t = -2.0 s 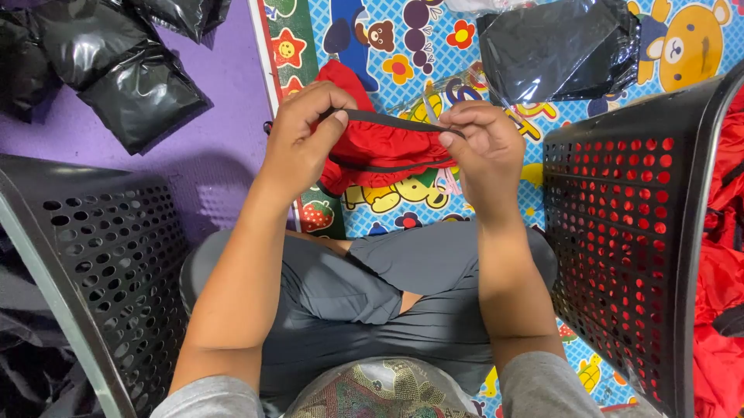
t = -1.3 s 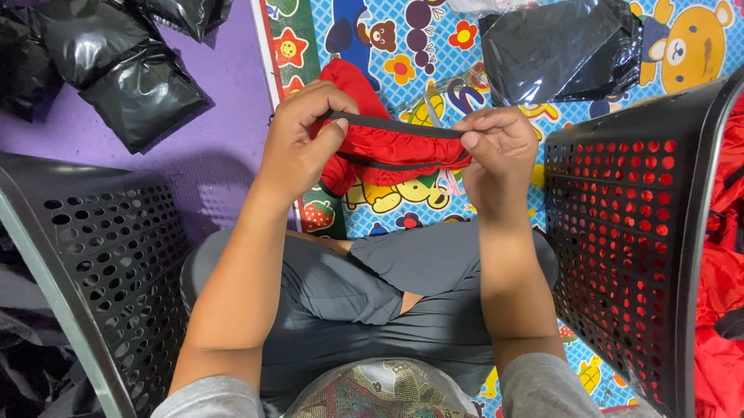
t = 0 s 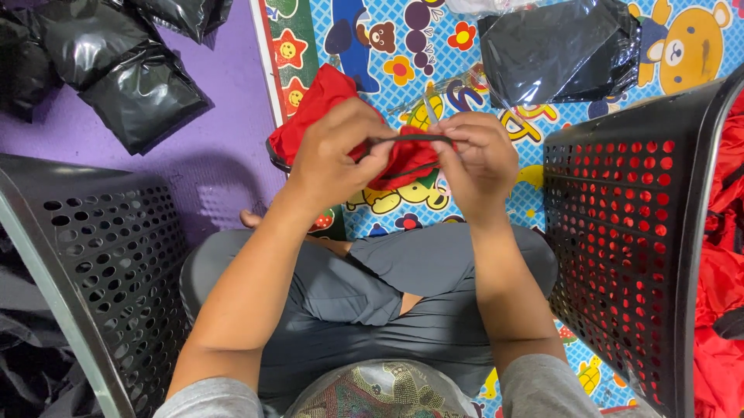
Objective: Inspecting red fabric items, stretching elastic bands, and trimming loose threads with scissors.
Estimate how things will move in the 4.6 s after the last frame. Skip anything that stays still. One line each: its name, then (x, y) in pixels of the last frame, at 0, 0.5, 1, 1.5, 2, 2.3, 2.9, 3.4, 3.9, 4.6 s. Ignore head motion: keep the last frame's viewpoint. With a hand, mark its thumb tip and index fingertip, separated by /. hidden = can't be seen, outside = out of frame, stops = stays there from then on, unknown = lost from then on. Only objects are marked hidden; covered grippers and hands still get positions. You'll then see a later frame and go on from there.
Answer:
red fabric cover with black elastic trim: (349, 125) (391, 131) (399, 128) (385, 148) (375, 150) (374, 150) (373, 150) (382, 153) (382, 126) (396, 124)
left hand: (392, 143)/(398, 137) (354, 132)/(354, 153) (331, 121)/(349, 137) (330, 129)/(351, 128) (318, 129)/(336, 125) (315, 128)/(331, 125) (320, 128)/(340, 129) (365, 123)/(367, 111) (375, 124)/(381, 129) (297, 116)/(315, 144)
right hand: (434, 134)/(447, 131) (464, 140)/(469, 163) (458, 136)/(479, 154) (446, 133)/(444, 134) (457, 136)/(441, 151) (456, 139)/(440, 151) (452, 146)/(438, 148) (431, 154)/(427, 141) (444, 124)/(451, 125) (474, 125)/(491, 148)

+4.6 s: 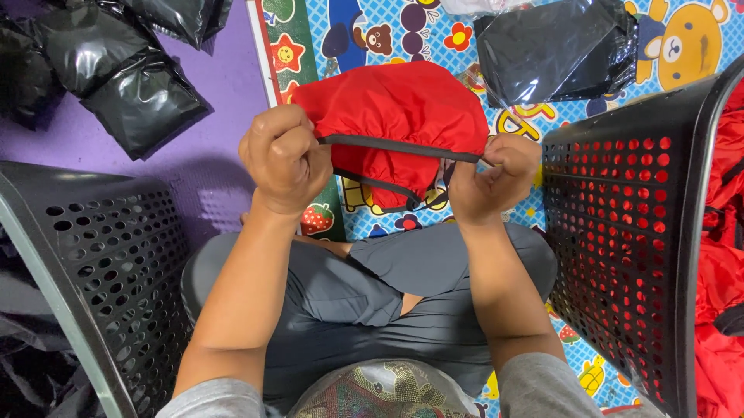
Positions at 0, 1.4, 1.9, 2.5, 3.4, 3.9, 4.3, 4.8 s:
red fabric cover with black elastic trim: (393, 125) (381, 228) (362, 263) (361, 306) (374, 353) (359, 350) (359, 344) (363, 366)
left hand: (293, 119)/(312, 146) (320, 190)/(318, 192) (360, 254)/(364, 257) (315, 334)/(325, 325) (356, 339)/(369, 343) (350, 322)/(367, 301) (369, 356)/(382, 326) (364, 344)/(387, 356)
right hand: (472, 124)/(490, 147) (437, 218)/(451, 218) (427, 262)/(451, 275) (437, 291)/(443, 295) (427, 290)/(438, 287) (376, 343)/(377, 337) (403, 303)/(411, 291) (404, 346)/(424, 328)

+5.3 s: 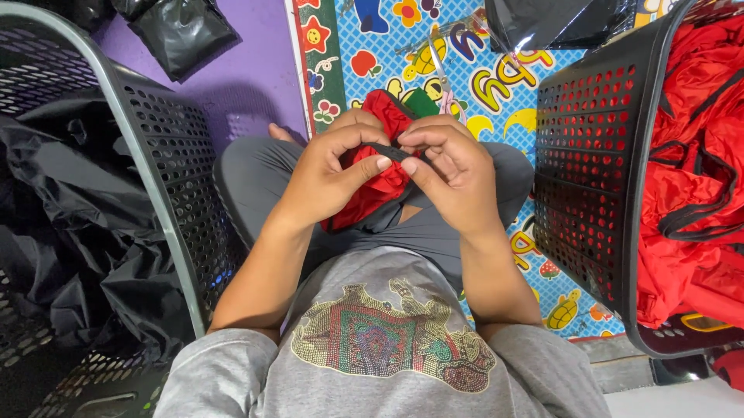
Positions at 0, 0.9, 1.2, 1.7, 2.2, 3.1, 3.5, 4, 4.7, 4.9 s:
pink-handled scissors: (444, 86) (444, 86) (444, 86) (446, 86) (445, 86) (436, 173) (426, 180) (427, 180) (448, 170) (440, 181)
left hand: (391, 157)/(393, 149) (386, 160)/(391, 158) (384, 157)/(385, 158) (365, 135)/(369, 131) (356, 132)/(359, 132) (354, 138)/(361, 128) (363, 141)/(369, 142) (363, 148)/(369, 150) (369, 147)/(375, 148) (361, 146)/(368, 146)
right hand: (401, 157)/(403, 139) (391, 140)/(390, 150) (395, 143)/(394, 149) (442, 130)/(456, 124) (447, 122)/(456, 120) (432, 232)/(444, 197) (441, 226)/(443, 202) (445, 220)/(446, 197) (459, 214)/(462, 193) (454, 224)/(457, 200)

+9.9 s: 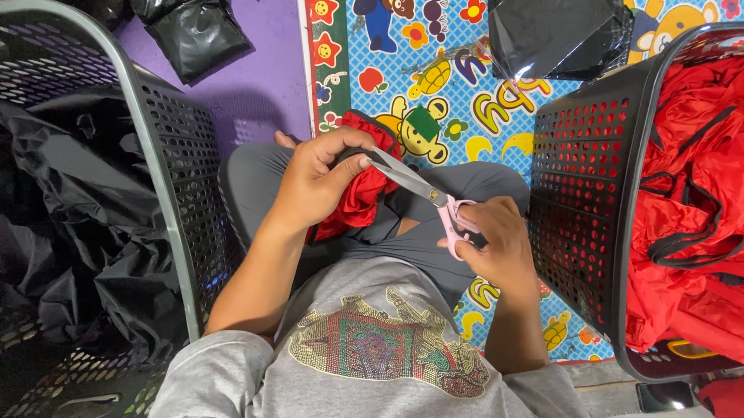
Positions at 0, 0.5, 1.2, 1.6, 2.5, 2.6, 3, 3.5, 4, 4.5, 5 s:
red fabric cover with black elastic trim: (362, 182) (360, 183) (361, 180) (361, 188) (362, 188) (362, 189) (363, 188) (366, 185) (364, 170) stops
pink-handled scissors: (436, 196) (435, 199) (462, 189) (439, 190) (440, 189) (441, 189) (451, 191) (507, 123) (491, 105) (484, 101) (481, 109)
left hand: (368, 160)/(376, 154) (368, 160)/(376, 154) (372, 160)/(377, 154) (369, 155)/(370, 154) (371, 156)/(368, 153) (372, 157)/(368, 155) (370, 156)/(368, 152) (372, 150)/(381, 136) (358, 145)/(364, 139) (347, 139)/(356, 133) (345, 139)/(354, 135)
right hand: (453, 234)/(455, 211) (455, 238)/(457, 214) (469, 231)/(475, 216) (452, 226)/(466, 210) (452, 223)/(464, 208) (452, 224)/(463, 207) (454, 225)/(467, 215) (490, 173)/(516, 162) (496, 135)/(499, 127) (481, 153)/(491, 144) (479, 109)/(478, 105)

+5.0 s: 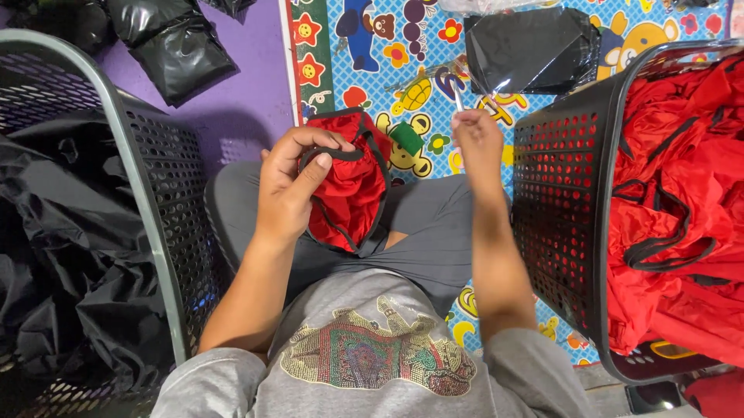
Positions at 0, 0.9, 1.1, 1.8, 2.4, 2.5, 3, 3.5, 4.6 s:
red fabric cover with black elastic trim: (349, 179) (356, 199) (352, 199) (361, 199) (382, 178) (379, 182) (378, 185) (344, 149) (338, 148)
left hand: (328, 154)/(338, 150) (340, 174)/(350, 168) (335, 179)/(343, 171) (364, 185)/(371, 178) (368, 190)/(357, 206) (364, 189)/(358, 207) (382, 190)/(349, 200) (372, 166)/(379, 167) (380, 169)/(378, 171)
right hand: (457, 121)/(456, 118) outside/(459, 403) outside (384, 180)/(392, 176) (419, 188)/(412, 201) (418, 188)/(413, 202) (427, 179)/(422, 197) (399, 186)/(403, 176) (399, 164)/(393, 168)

